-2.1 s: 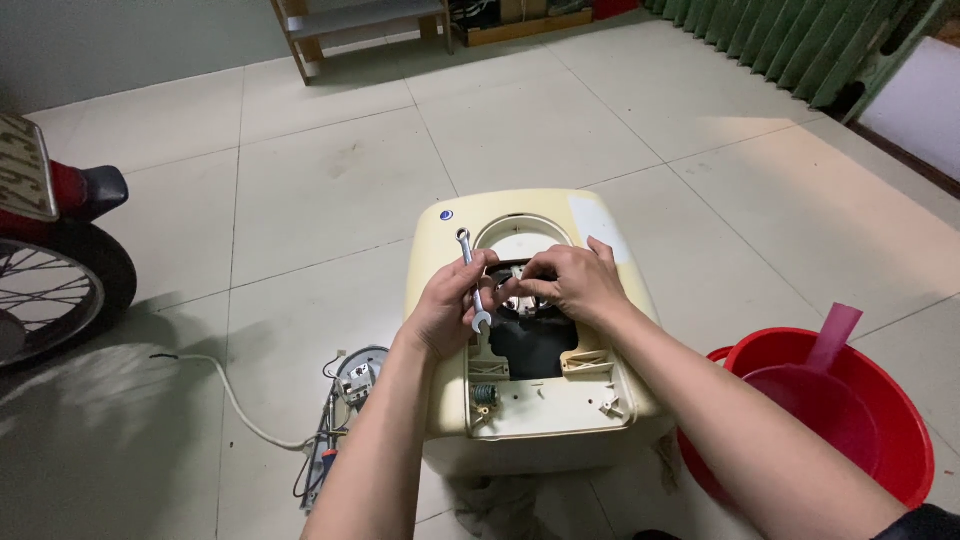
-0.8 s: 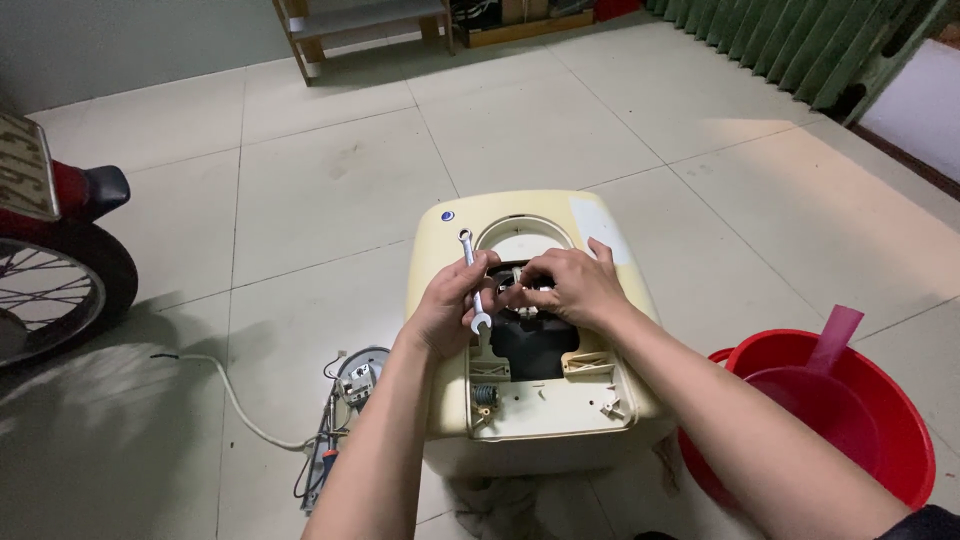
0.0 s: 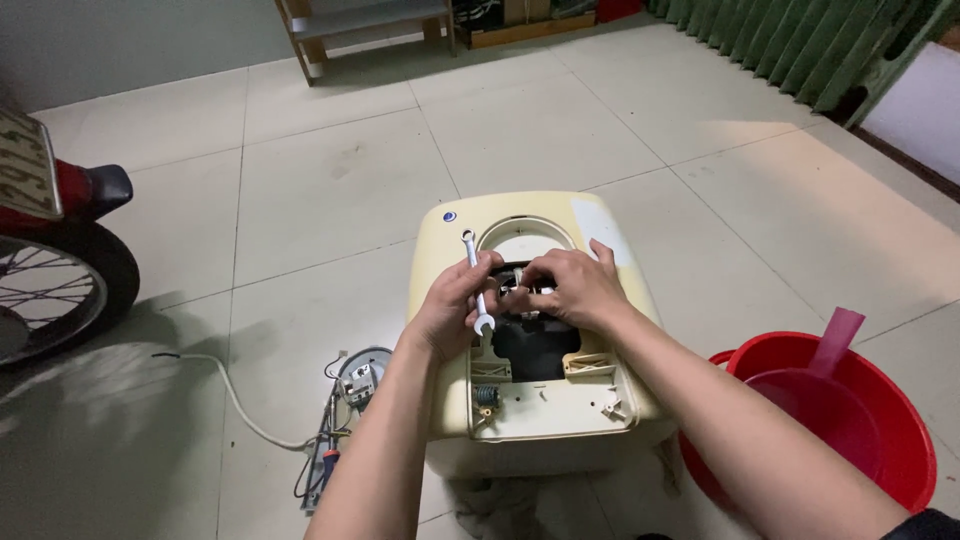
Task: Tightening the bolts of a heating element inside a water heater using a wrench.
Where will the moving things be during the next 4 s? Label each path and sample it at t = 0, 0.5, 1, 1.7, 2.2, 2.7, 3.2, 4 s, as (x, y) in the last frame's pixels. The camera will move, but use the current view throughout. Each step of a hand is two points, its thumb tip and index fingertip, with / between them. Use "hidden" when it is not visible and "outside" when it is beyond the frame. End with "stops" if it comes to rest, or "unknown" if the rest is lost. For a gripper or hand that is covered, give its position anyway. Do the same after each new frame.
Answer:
silver combination wrench: (477, 282) (473, 281) (450, 255) (497, 264) (499, 265) (508, 275) (507, 277) (474, 257)
left hand: (485, 256)/(497, 257) (478, 254)/(488, 256) (472, 246)/(465, 249) (511, 276)/(512, 254) (523, 275)/(507, 266) (529, 288)/(517, 280) (531, 288)/(514, 280) (500, 255)/(484, 257)
right hand: (514, 301)/(530, 286) (511, 286)/(528, 282) (518, 303)/(522, 282) (558, 275)/(539, 271) (556, 274)/(537, 270) (554, 274)/(536, 270) (549, 278)/(536, 273) (525, 293)/(530, 286)

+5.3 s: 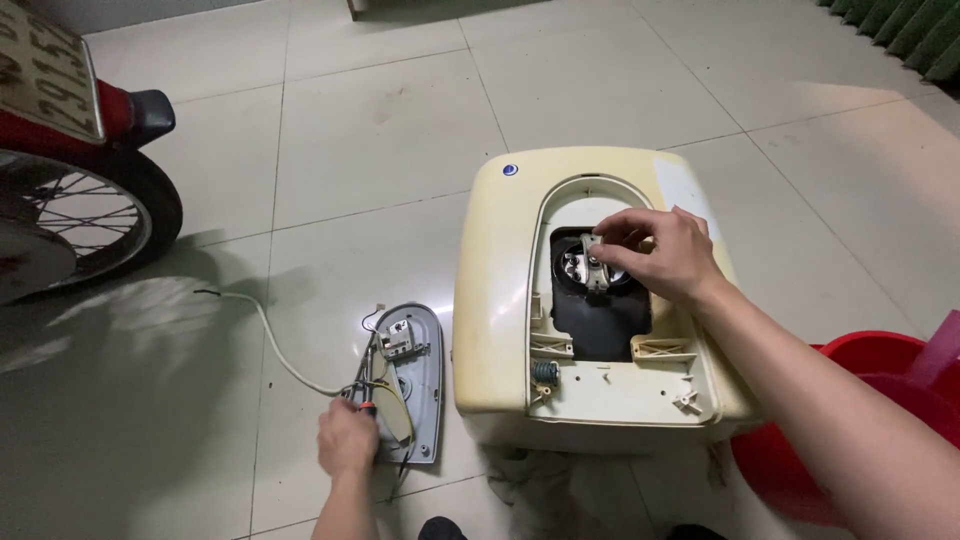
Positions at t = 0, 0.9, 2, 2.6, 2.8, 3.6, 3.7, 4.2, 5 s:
metal thermostat with wires: (398, 339) (400, 328) (432, 209) (260, 123) (164, 95) (528, 202) (609, 289) (637, 326) (621, 335)
left hand: (362, 413)/(356, 411) (399, 349)/(409, 328) (443, 211)/(398, 190) (208, 133)/(225, 111) (135, 118)/(95, 74) (516, 229)/(503, 144) (558, 326)/(580, 231) (601, 362)/(602, 303) (472, 311)/(448, 293)
right hand: (594, 252)/(600, 237) (600, 246)/(604, 232) (606, 262)/(603, 240) (602, 264)/(602, 245) (600, 264)/(602, 246) (640, 222)/(613, 223) (660, 217)/(620, 220) (620, 238)/(604, 233) (588, 374)/(585, 274)

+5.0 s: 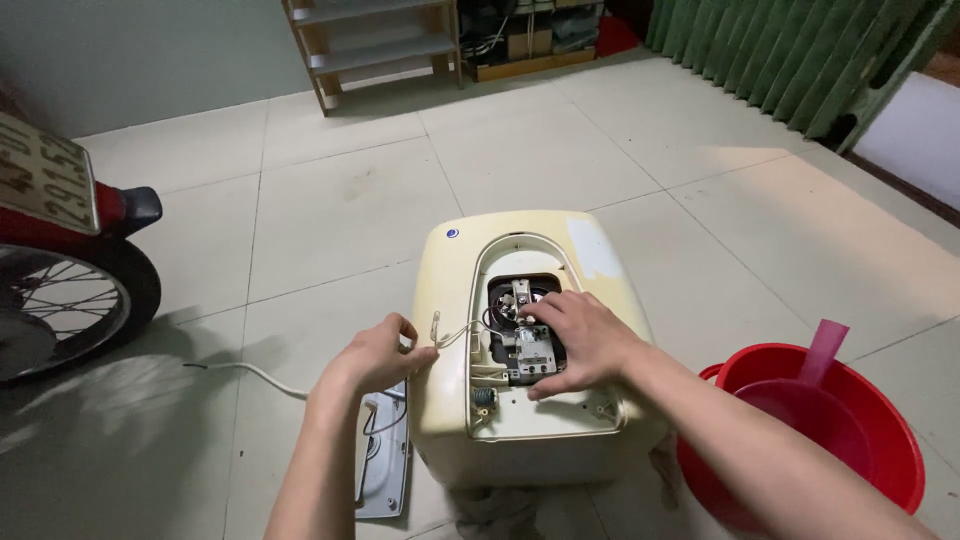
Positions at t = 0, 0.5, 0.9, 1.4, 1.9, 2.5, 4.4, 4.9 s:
metal thermostat with wires: (534, 349) (534, 344) (533, 344) (537, 348) (538, 350) (530, 366) (550, 354) (555, 357)
left hand: (429, 354)/(409, 342) (487, 295)/(481, 299) (501, 351)/(497, 357) (518, 356)/(524, 359) (526, 359)/(517, 336) (513, 326)/(512, 326) unknown
right hand: (533, 399)/(524, 313) (539, 379)/(523, 298) (535, 365)/(524, 301) (538, 360)/(520, 322) (550, 366)/(517, 329) (555, 361)/(549, 350) (581, 355)/(577, 339) (577, 357)/(581, 340)

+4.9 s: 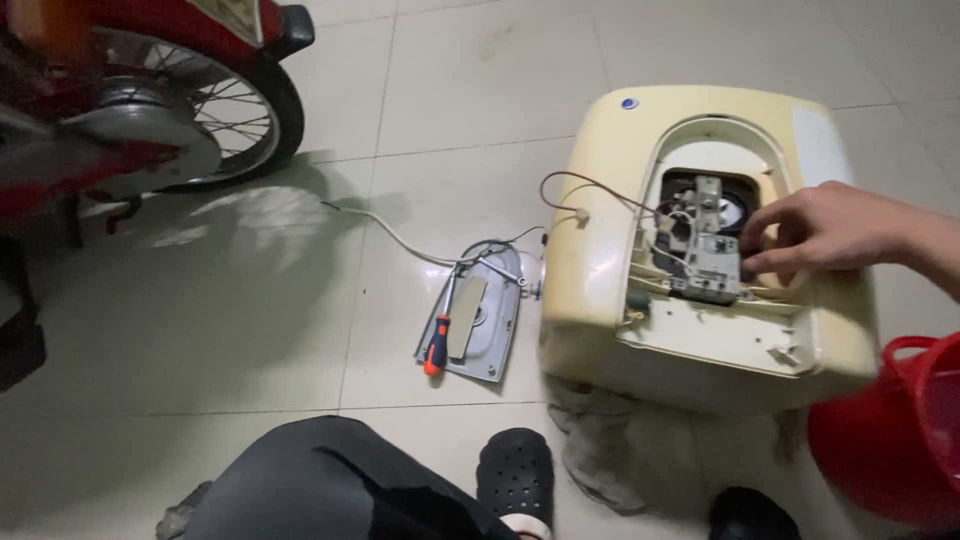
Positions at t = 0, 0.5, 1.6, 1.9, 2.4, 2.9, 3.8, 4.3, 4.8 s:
right hand: (748, 270)/(755, 253) (744, 272)/(739, 255) (751, 193)/(735, 183) (745, 187)/(739, 173) (748, 176)/(752, 161) (765, 174)/(759, 158) (753, 166)/(757, 153) (731, 288)/(721, 226) (717, 285)/(712, 237)

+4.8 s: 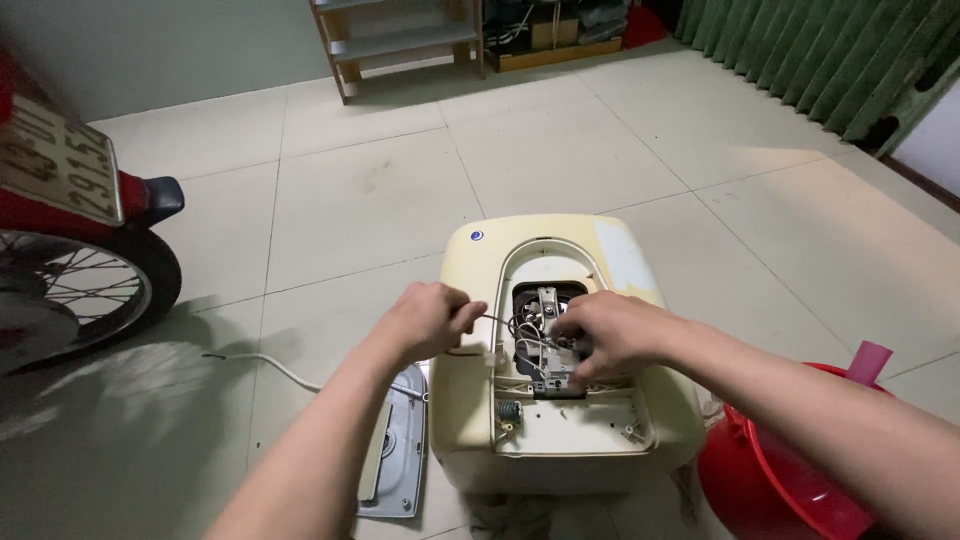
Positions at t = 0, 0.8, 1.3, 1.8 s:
left hand: (478, 308)/(467, 334) (460, 320)/(455, 356) unknown
right hand: (577, 388)/(565, 343) (553, 374)/(538, 346) (561, 338)/(572, 334) (576, 336)/(585, 336)

